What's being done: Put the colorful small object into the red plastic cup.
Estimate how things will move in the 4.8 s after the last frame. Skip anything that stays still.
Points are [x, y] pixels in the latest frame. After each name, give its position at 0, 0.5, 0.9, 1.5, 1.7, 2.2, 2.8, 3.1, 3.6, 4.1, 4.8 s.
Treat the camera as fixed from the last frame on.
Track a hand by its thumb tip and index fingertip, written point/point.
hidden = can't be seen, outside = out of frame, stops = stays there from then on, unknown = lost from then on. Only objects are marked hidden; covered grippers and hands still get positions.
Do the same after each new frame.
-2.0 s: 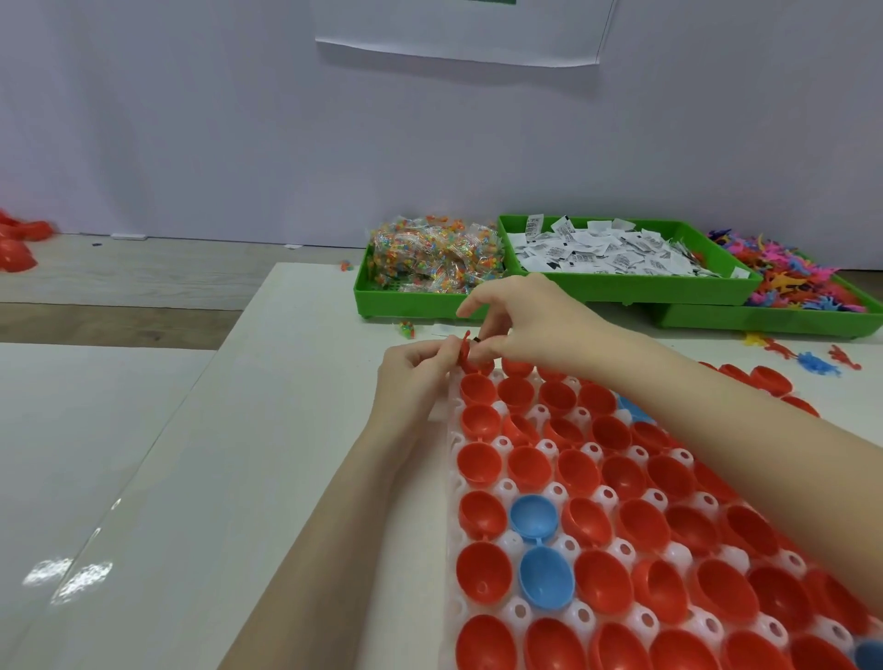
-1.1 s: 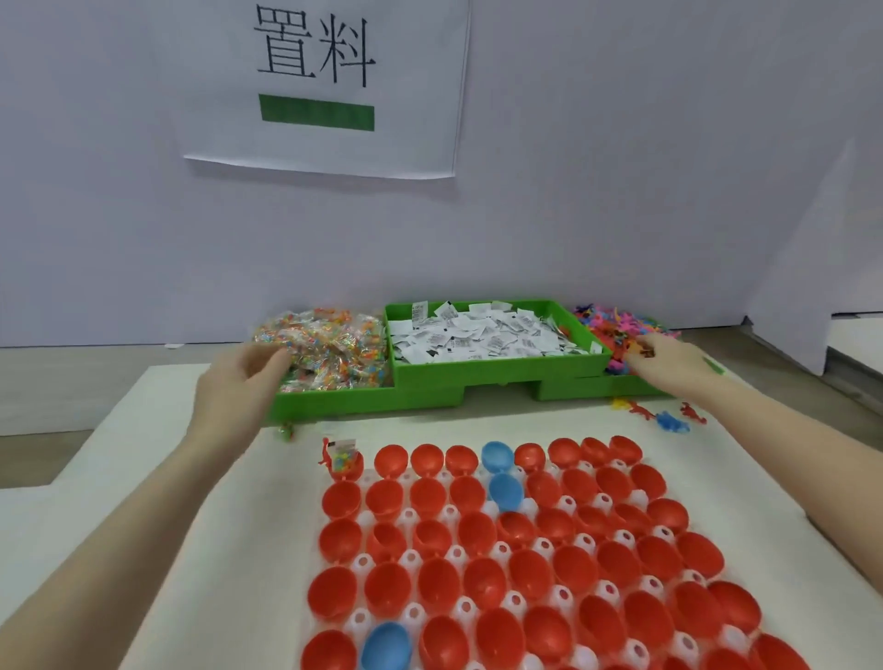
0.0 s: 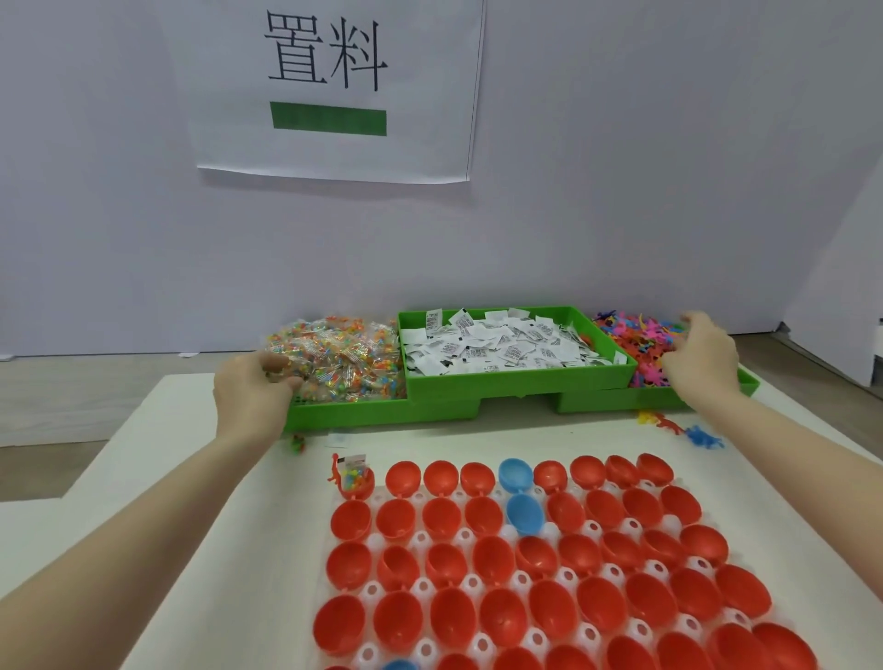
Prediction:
clear packet of colorful candy: [280, 373] [268, 389] [283, 372] hidden hidden hidden hidden hidden hidden hidden hidden
small white printed sachet: hidden hidden [514, 333] [421, 375] [430, 382] [412, 392] [410, 394] [413, 384] [407, 388] [382, 387] [355, 367]
small blue plastic toy: hidden hidden hidden hidden [496, 363] [485, 367] [444, 374] [440, 397] [486, 348] [440, 364] [361, 410]
left hand: [297, 375]/[284, 359] [262, 372]/[260, 356] [271, 350]/[291, 354] [420, 376]/[465, 384] [438, 390]/[454, 387] [418, 373]/[431, 364] [418, 365]/[436, 355] [418, 368]/[434, 355] [416, 371]/[433, 356] [393, 370]/[398, 357] [360, 388]/[387, 371]
right hand: [674, 357]/[682, 315] [506, 352]/[533, 346] [500, 328]/[521, 332] [396, 401]/[436, 406] [405, 406]/[436, 363] [461, 333]/[427, 286] [465, 341]/[425, 255] [484, 362]/[441, 337] [482, 331]/[429, 334] [435, 329]/[429, 336] [346, 380]/[340, 367]

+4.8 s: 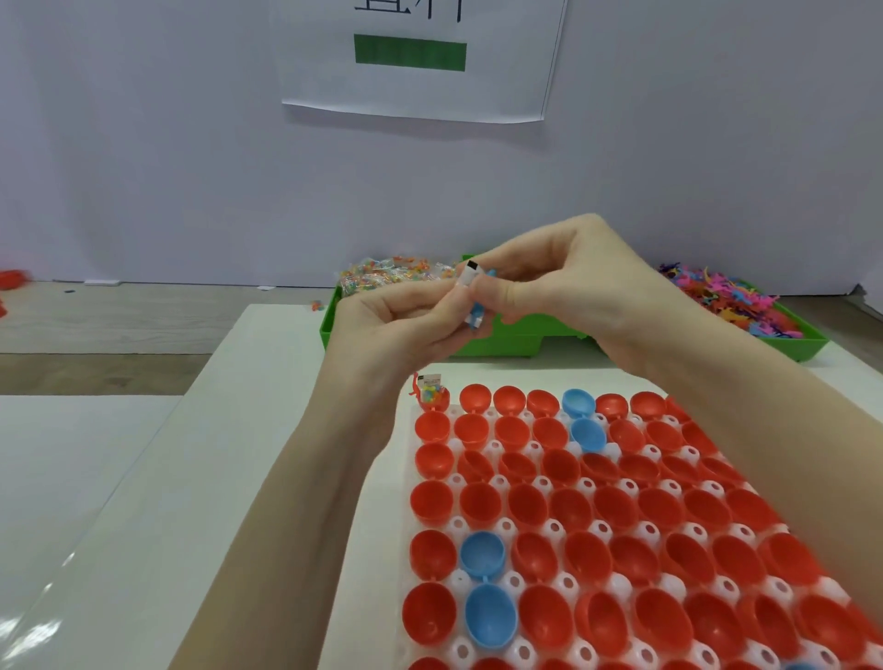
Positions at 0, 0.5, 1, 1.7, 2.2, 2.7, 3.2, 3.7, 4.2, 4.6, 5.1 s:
small white printed sachet: [469, 276] [473, 367] [482, 368] hidden hidden [473, 388] stops
small blue plastic toy: [476, 312] [478, 377] [490, 365] hidden hidden [483, 395] stops
clear packet of colorful candy: hidden hidden hidden hidden hidden hidden hidden hidden hidden [402, 302] [454, 301]
left hand: [474, 293]/[488, 286] [494, 389]/[456, 342] [505, 400]/[486, 383] [505, 406]/[480, 389] [502, 404]/[488, 384] [504, 402]/[475, 369] [390, 301]/[397, 316] [367, 324]/[365, 327] [380, 321]/[371, 328] [409, 289]/[408, 280] [450, 289]/[466, 288]
right hand: [456, 290]/[453, 277] [461, 366]/[464, 370] [469, 378]/[471, 373] [469, 392]/[467, 381] [460, 387]/[456, 356] [490, 376]/[481, 343] [712, 289]/[713, 285] [697, 311]/[704, 308] [711, 298]/[721, 294] [756, 259]/[719, 262] [616, 308]/[640, 300]

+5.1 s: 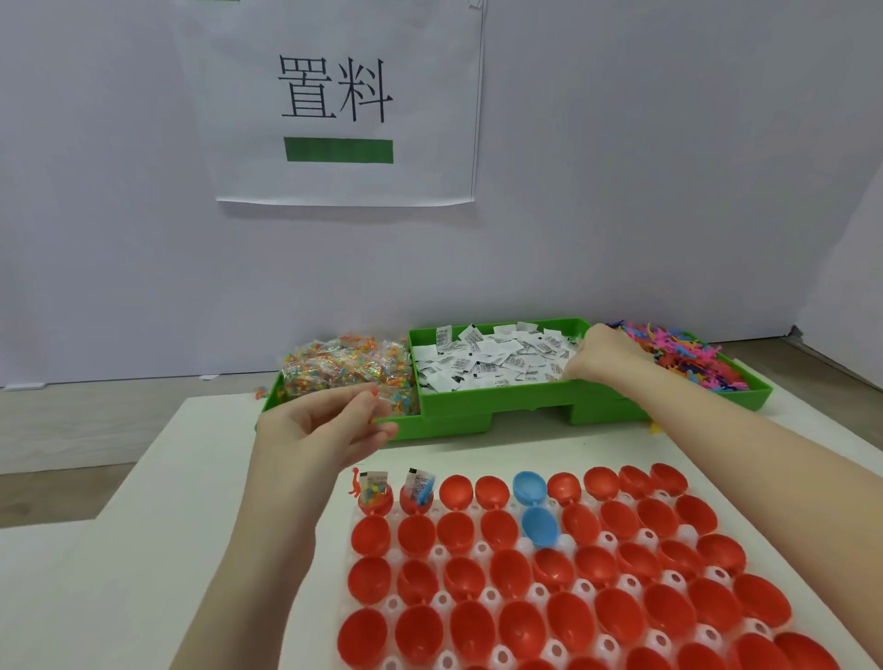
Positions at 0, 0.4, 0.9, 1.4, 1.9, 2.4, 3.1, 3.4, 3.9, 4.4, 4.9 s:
clear packet of colorful candy: [375, 402] [392, 400] [425, 422] [427, 417] hidden hidden hidden hidden hidden hidden hidden
small white printed sachet: hidden hidden hidden [541, 328] [449, 402] [452, 395] [443, 369] [448, 372] [447, 436] [450, 454] [453, 472]
small red plastic toy: hidden hidden hidden hidden [541, 376] [507, 378] [458, 382] [453, 375] [464, 431] [455, 484] [452, 492]
left hand: [372, 389]/[386, 388] [386, 376]/[392, 377] [425, 395]/[440, 399] [427, 391]/[443, 394] [453, 377]/[479, 396] [456, 383]/[481, 392] [452, 372]/[483, 363] [440, 382]/[481, 363] [472, 466]/[421, 387] [490, 507]/[454, 427] [493, 508]/[447, 416]
right hand: [564, 374]/[584, 366] [534, 369]/[587, 367] [530, 366]/[569, 368] [525, 330]/[537, 338] [446, 420]/[471, 421] [474, 371]/[461, 378] [465, 392]/[458, 366] [461, 380]/[456, 347] [454, 427]/[444, 419] [455, 478]/[444, 479] [451, 496]/[436, 460]

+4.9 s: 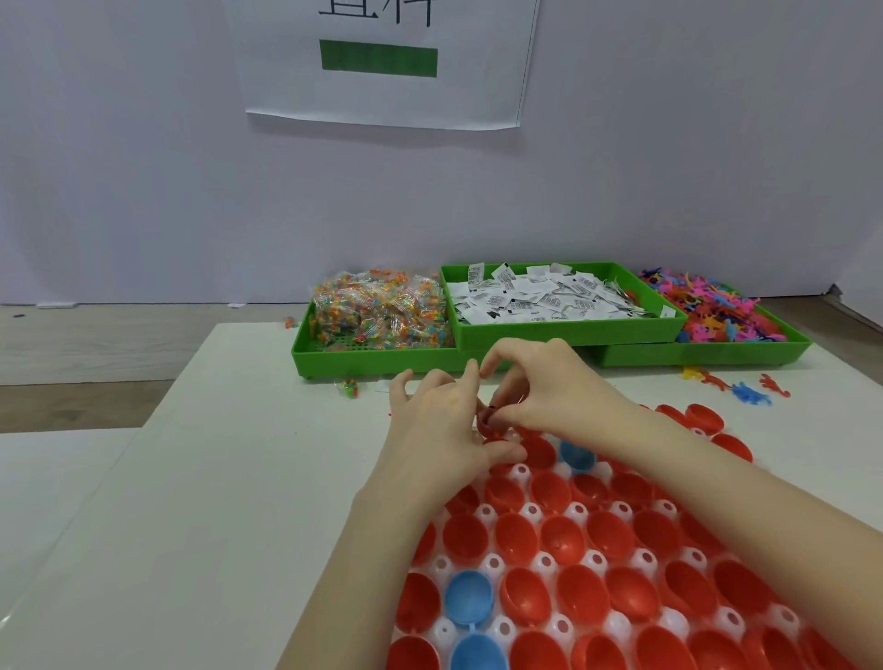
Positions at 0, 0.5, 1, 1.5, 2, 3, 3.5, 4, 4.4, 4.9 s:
clear packet of colorful candy: hidden hidden hidden hidden [342, 303] [454, 341] [528, 352] hidden hidden hidden
small white printed sachet: hidden hidden hidden hidden hidden [576, 281] [528, 320] [555, 345] [543, 337] [531, 330]
small pink plastic toy: hidden hidden hidden hidden [714, 274] [602, 269] [599, 305] [633, 318] [606, 313] [599, 297]
left hand: [532, 434]/[486, 346] [531, 432]/[491, 357] [363, 306]/[360, 323] [337, 341]/[314, 340] [359, 296]/[339, 286] [485, 350]/[482, 351] [538, 362]/[555, 359] [559, 373]/[594, 366] [559, 322]/[595, 333] [541, 317]/[583, 347]
right hand: [489, 422]/[477, 386] [487, 434]/[475, 387] [714, 313]/[714, 318] [681, 331]/[687, 328] [710, 275]/[700, 262] [567, 264]/[578, 271] [521, 302]/[536, 327] [546, 311]/[551, 334] [542, 289]/[537, 295] [611, 292]/[577, 261]

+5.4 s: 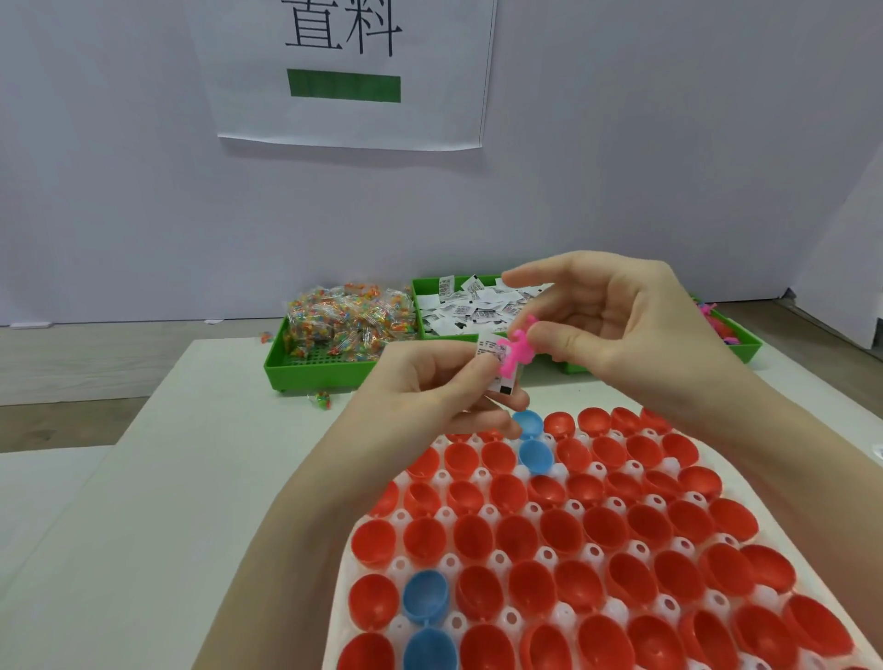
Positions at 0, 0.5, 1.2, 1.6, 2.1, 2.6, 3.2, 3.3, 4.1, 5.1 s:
small white printed sachet: [497, 362] [487, 355] [508, 380] [522, 380] hidden hidden hidden hidden hidden hidden
small pink plastic toy: [517, 348] [499, 360] [512, 387] [524, 387] [531, 421] [532, 423] [527, 422] [525, 421] [534, 420] [534, 420]
left hand: [508, 349]/[527, 385] [486, 368]/[523, 380] [496, 412]/[487, 375] [496, 426]/[497, 396] [506, 448]/[485, 378] [598, 503]/[574, 435] [571, 491]/[565, 432] [573, 496]/[566, 432] [534, 446]/[547, 430] [460, 410]/[460, 384]
right hand: [511, 334]/[493, 285] [490, 347]/[453, 283] [514, 381]/[494, 385] [529, 379]/[514, 379] [526, 411]/[514, 414] [530, 413]/[514, 416] [537, 414]/[506, 410] [536, 415]/[504, 412] [531, 425]/[496, 377] [482, 438]/[511, 440]

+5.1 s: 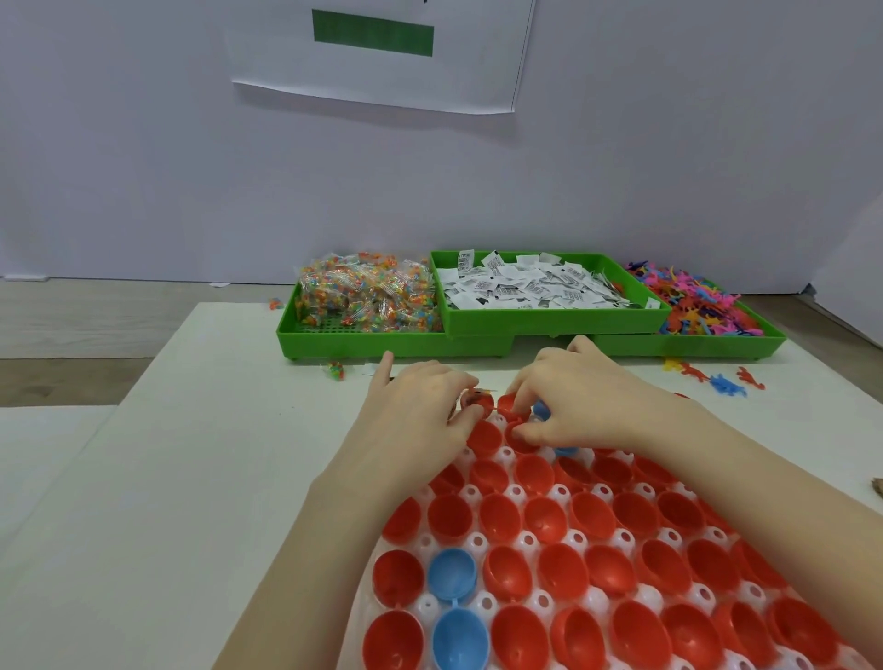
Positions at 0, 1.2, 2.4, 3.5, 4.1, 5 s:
clear packet of colorful candy: hidden hidden [467, 311] [503, 305] hidden hidden
small white sachet: hidden hidden hidden [537, 258] [529, 275] [540, 329]
small orange plastic toy: hidden hidden [624, 278] hidden [590, 258] [542, 319]
left hand: [485, 386]/[484, 360] [384, 315]/[339, 333] [483, 312]/[478, 285] [494, 291]/[510, 290] [532, 294]/[549, 288] [535, 344]/[554, 318]
right hand: [504, 417]/[533, 420] [647, 326]/[660, 318] [618, 256]/[592, 256] [537, 251]/[553, 277] [587, 236]/[559, 188] [543, 315]/[488, 252]

